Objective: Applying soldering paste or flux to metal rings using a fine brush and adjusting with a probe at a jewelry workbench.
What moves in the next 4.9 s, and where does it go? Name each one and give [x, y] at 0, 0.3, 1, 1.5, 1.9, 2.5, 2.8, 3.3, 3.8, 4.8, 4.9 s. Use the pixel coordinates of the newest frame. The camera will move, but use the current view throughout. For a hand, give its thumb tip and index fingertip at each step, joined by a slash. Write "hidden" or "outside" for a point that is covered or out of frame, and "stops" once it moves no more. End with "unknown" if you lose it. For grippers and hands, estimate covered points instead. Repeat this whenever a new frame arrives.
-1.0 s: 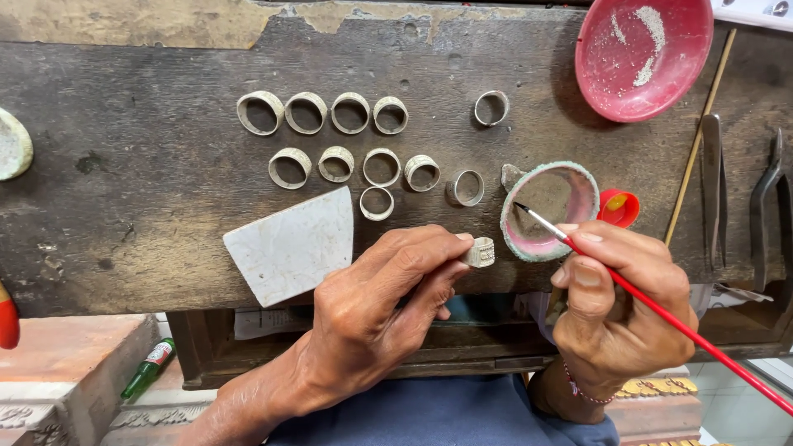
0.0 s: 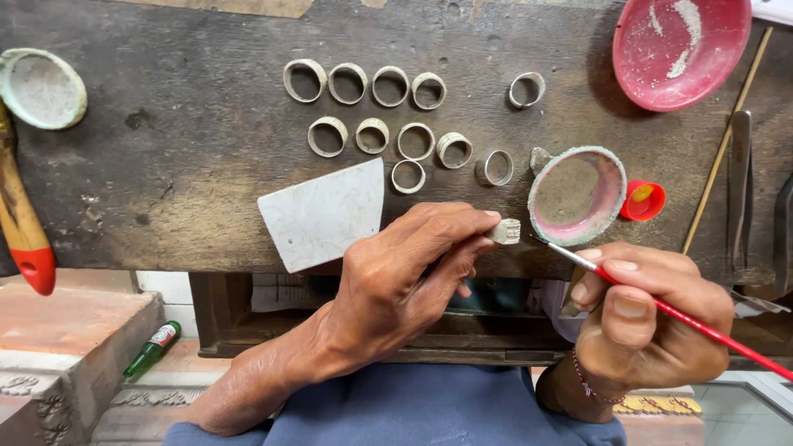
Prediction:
fine red-handled brush: [679, 315] [664, 326] [661, 323] [661, 320] [671, 317] [680, 286] [680, 285] [675, 282] [685, 307] [658, 317] [660, 317]
right hand: [630, 283]/[627, 274] [606, 285]/[604, 276] [606, 281]/[601, 273] [605, 280]/[599, 273] [625, 283]/[624, 272] [619, 235]/[619, 230] [618, 235]/[620, 227] [614, 235]/[617, 227] [636, 274]/[633, 269] [604, 275]/[599, 271] [607, 277]/[605, 271]

